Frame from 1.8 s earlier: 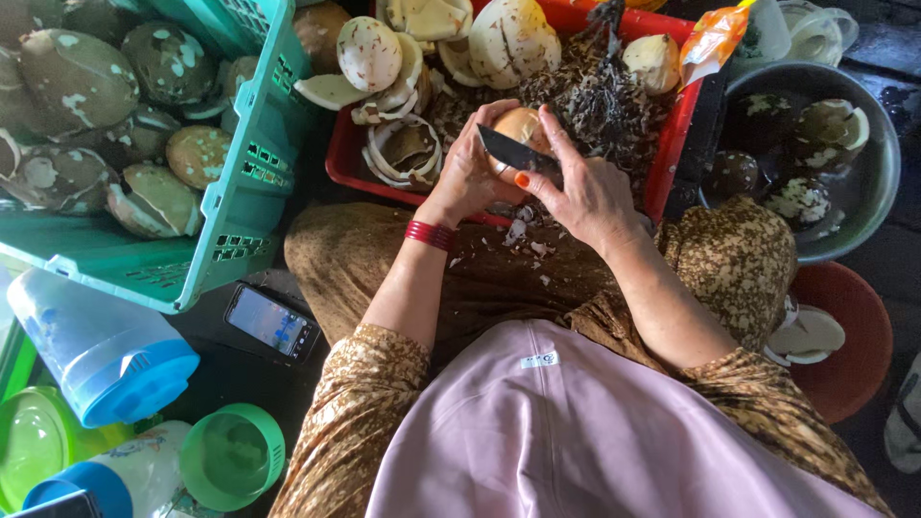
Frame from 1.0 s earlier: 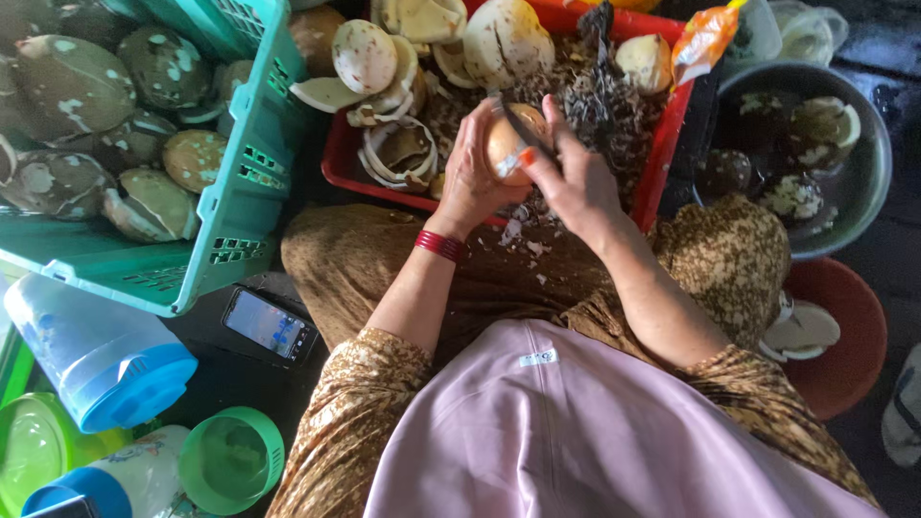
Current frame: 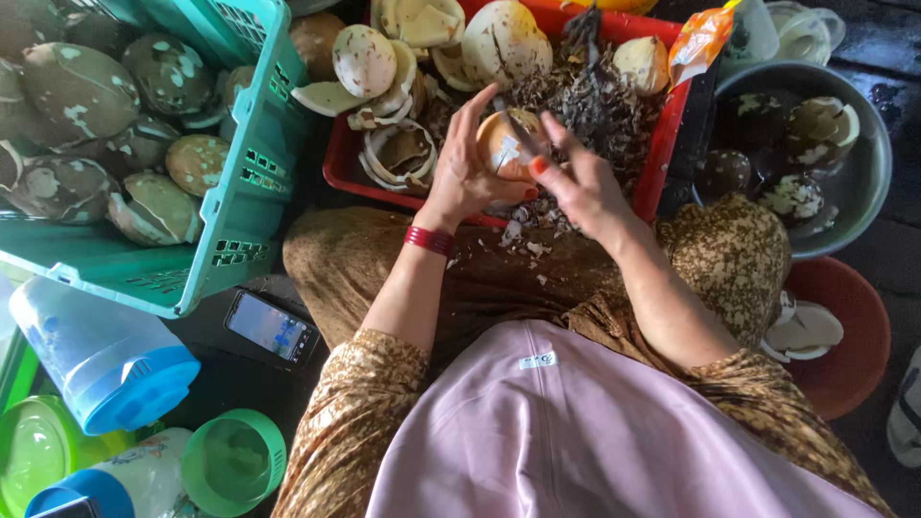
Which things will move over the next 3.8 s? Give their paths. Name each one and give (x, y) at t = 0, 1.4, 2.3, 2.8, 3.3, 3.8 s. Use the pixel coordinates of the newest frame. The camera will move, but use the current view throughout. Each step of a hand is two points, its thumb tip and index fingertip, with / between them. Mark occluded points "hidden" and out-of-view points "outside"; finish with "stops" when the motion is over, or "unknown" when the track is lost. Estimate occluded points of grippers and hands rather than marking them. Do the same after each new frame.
left hand: (533, 190)/(495, 90) (533, 193)/(504, 109) (539, 193)/(504, 109) stops
right hand: (538, 157)/(555, 112) (518, 168)/(550, 110) (522, 171)/(554, 118) (528, 167)/(556, 117) (521, 171)/(556, 120) (520, 153)/(548, 125)

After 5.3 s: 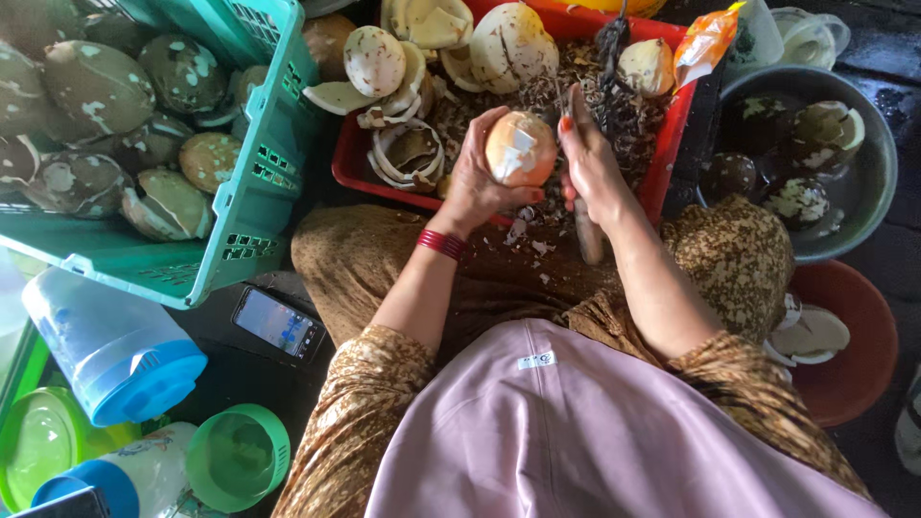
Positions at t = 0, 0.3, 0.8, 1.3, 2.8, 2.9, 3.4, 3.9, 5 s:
knife with dark blade: (568, 132) (569, 131) (528, 171) (528, 147) (573, 141) (599, 151) (569, 140) (547, 147) (523, 134)
left hand: (551, 197)/(512, 101) (539, 205)/(499, 103) (536, 187)/(505, 109) (534, 165)/(495, 107) (539, 206)/(491, 109) (534, 212)/(489, 108) (526, 203)/(492, 113) (539, 201)/(491, 106) (543, 184)/(496, 106)
right hand: (568, 117)/(575, 91) (572, 144)/(566, 117) (519, 187)/(552, 119) (521, 158)/(557, 112) (579, 136)/(554, 130) (587, 134)/(563, 127) (576, 141)/(548, 141) (546, 160)/(549, 126) (525, 144)/(547, 117)

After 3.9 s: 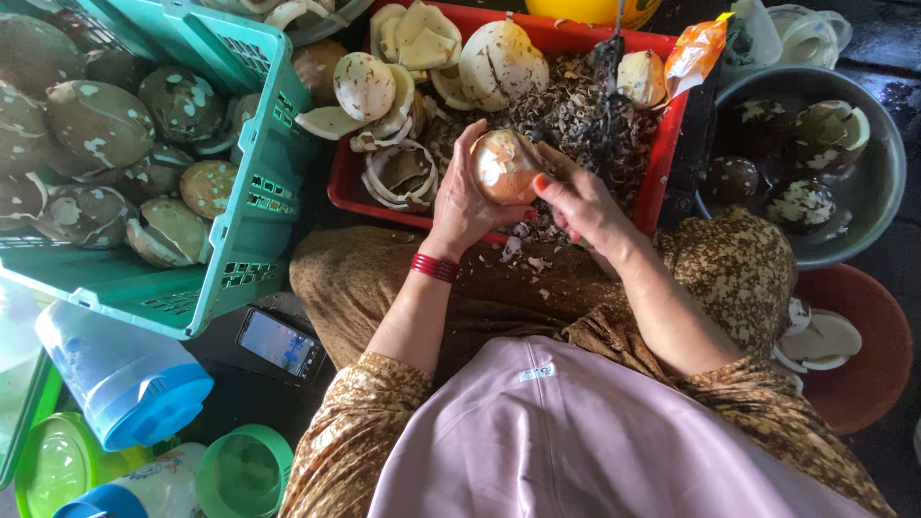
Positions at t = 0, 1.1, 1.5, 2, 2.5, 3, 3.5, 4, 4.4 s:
knife with dark blade: (540, 163) (515, 150) (528, 144) (534, 128) (522, 179) (511, 172) (522, 170) (518, 151) (552, 147)
left hand: (534, 217)/(481, 125) (538, 199)/(487, 123) (529, 207)/(491, 121) (550, 201)/(493, 125) (535, 204)/(487, 123) (539, 206)/(491, 123) (529, 208)/(491, 123) (531, 209)/(491, 125) (532, 216)/(494, 120)
right hand: (538, 177)/(542, 140) (518, 160)/(540, 131) (534, 158)/(538, 130) (540, 129)/(544, 137) (516, 197)/(545, 132) (510, 193)/(545, 126) (517, 189)/(541, 127) (520, 165)/(541, 138) (556, 143)/(537, 142)

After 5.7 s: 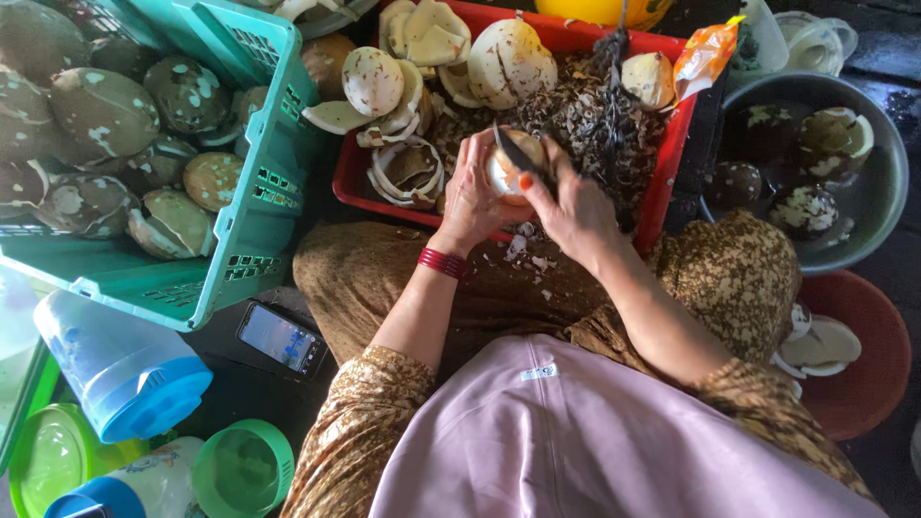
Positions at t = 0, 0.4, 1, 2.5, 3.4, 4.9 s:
knife with dark blade: (528, 165) (527, 158) (577, 155) (563, 160) (533, 186) (562, 130)
left hand: (540, 208)/(503, 132) (537, 200)/(502, 126) (547, 217)/(506, 136) (520, 223)/(500, 137) (535, 211)/(505, 128) (544, 215)/(512, 131)
right hand: (533, 173)/(554, 137) (523, 166)/(547, 152) (579, 146)/(551, 145) (565, 159)/(544, 164) (519, 197)/(553, 130) (559, 130)/(566, 105)

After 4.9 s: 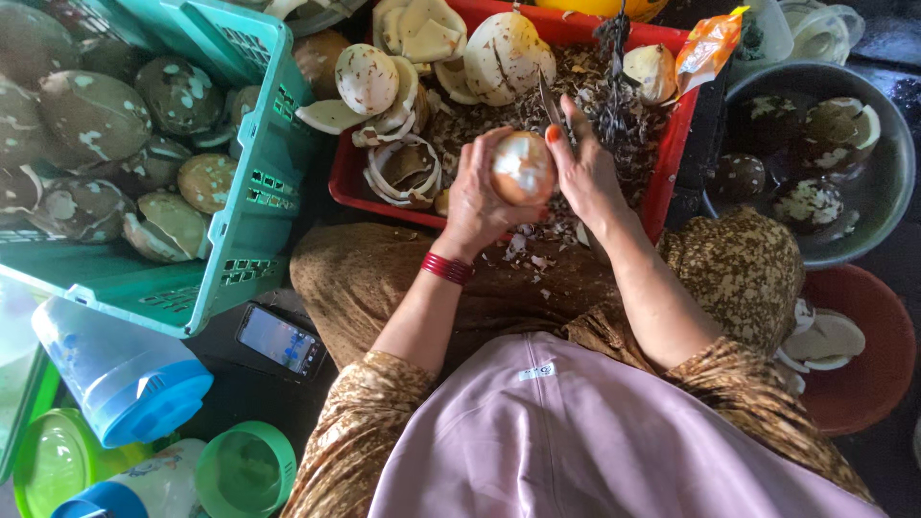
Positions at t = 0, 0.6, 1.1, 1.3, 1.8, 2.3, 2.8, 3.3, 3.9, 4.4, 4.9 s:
knife with dark blade: (560, 127) (528, 172) (563, 132) (558, 135) (534, 176) (546, 139) (547, 148) stops
right hand: (557, 128)/(563, 100) (521, 188)/(553, 137) (563, 120)/(555, 141) (567, 139)/(554, 142) (524, 187)/(554, 140) (553, 144)/(541, 171) (546, 158)/(538, 157) (546, 160)/(538, 177) stops

